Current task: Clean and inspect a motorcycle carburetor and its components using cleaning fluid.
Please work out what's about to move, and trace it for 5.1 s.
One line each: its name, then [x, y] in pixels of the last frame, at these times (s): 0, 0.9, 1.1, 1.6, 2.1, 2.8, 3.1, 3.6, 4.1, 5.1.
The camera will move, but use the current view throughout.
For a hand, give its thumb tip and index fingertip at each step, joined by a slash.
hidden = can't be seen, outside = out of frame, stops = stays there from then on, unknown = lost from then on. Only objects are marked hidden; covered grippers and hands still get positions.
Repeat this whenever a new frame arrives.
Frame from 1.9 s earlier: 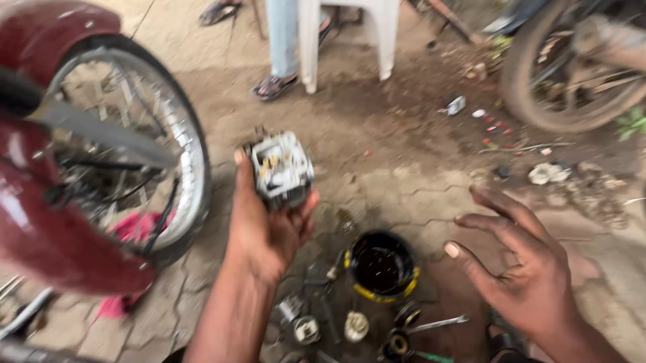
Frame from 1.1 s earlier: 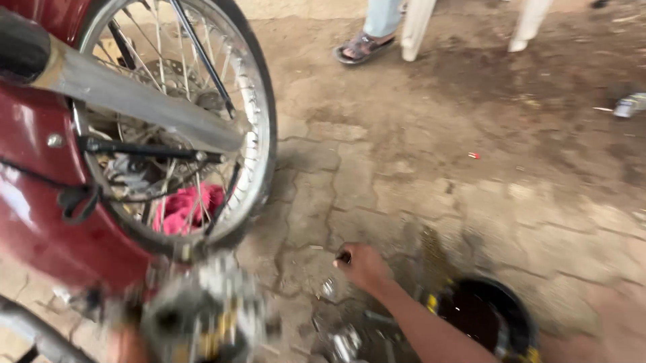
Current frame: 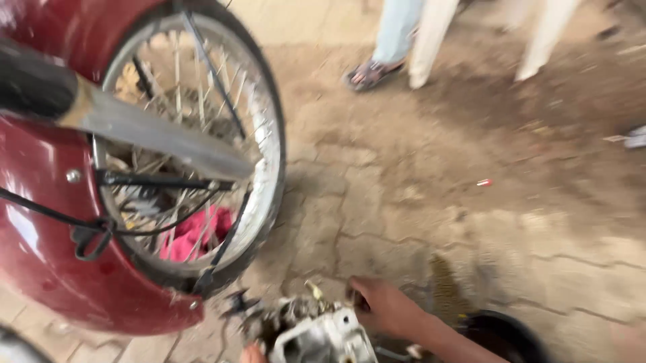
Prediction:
silver carburetor body: [315, 338] outside outside outside outside outside outside outside outside outside
left hand: [250, 315]/[270, 313] outside outside outside outside outside outside outside outside outside
right hand: [357, 306]/[355, 295] outside outside outside outside outside outside outside outside outside

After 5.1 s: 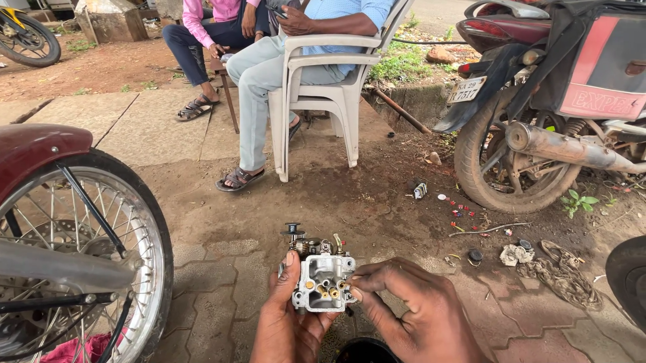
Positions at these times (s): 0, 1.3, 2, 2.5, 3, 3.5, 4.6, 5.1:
silver carburetor body: [324, 279] [325, 275] [326, 275] [348, 282] [350, 290] [279, 272] [300, 281] [276, 271]
left hand: [288, 249]/[305, 258] [287, 247]/[304, 255] [285, 249]/[301, 254] [385, 331]/[331, 257] [385, 330]/[325, 263] [267, 314]/[224, 261] [242, 279]/[293, 251] [228, 261]/[286, 232]
right hand: [362, 298]/[363, 286] [361, 302]/[366, 292] [373, 287]/[379, 281] [374, 277]/[344, 269] [378, 271]/[348, 263] [389, 257]/[381, 266] [433, 247]/[416, 250] [485, 263]/[460, 284]

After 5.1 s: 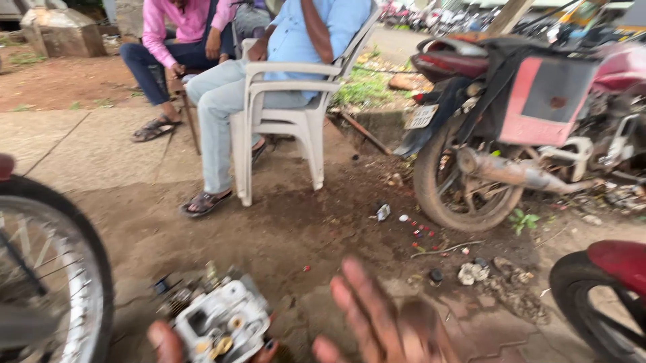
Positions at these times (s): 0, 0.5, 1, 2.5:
silver carburetor body: [220, 323] [238, 339] outside outside
left hand: [164, 316]/[233, 277] [170, 342]/[237, 308] outside/[224, 356] outside/[87, 361]
right hand: [428, 305]/[405, 331] [397, 327]/[385, 321] outside [270, 337]/[264, 339]

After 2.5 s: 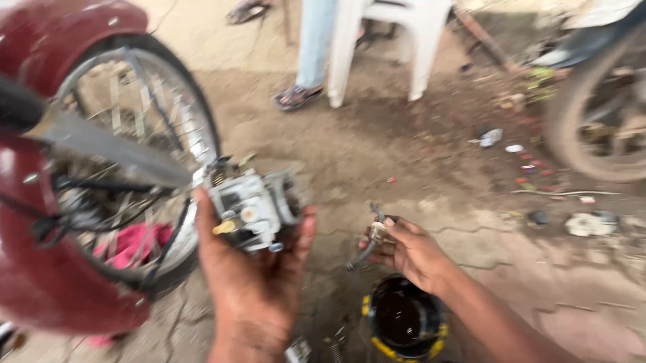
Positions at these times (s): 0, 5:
short black rubber hose: [380, 215] outside
right hand: [389, 220]/[379, 222] outside

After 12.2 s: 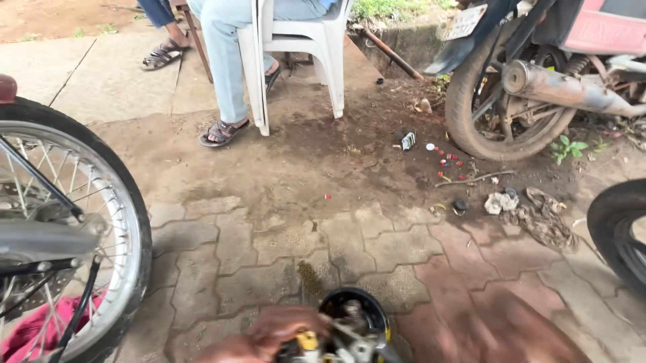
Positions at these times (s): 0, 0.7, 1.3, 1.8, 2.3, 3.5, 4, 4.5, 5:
silver carburetor body: [333, 341] [339, 334] [245, 304] [292, 326] hidden hidden outside [350, 359] outside
inline fuel filter with gray tube: hidden hidden [453, 291] [456, 294] [392, 346] [353, 345] [428, 338] outside outside
short black rubber hose: hidden [400, 335] [483, 242] [485, 260] [419, 313] [440, 352] [444, 337] [421, 321] [420, 335]
left hand: [276, 347]/[307, 329] [286, 338]/[319, 319] [185, 273]/[191, 261] [261, 272]/[292, 271] outside/[381, 341] outside/[360, 348] [372, 340]/[369, 334] [339, 290]/[353, 318] [351, 316]/[347, 299]

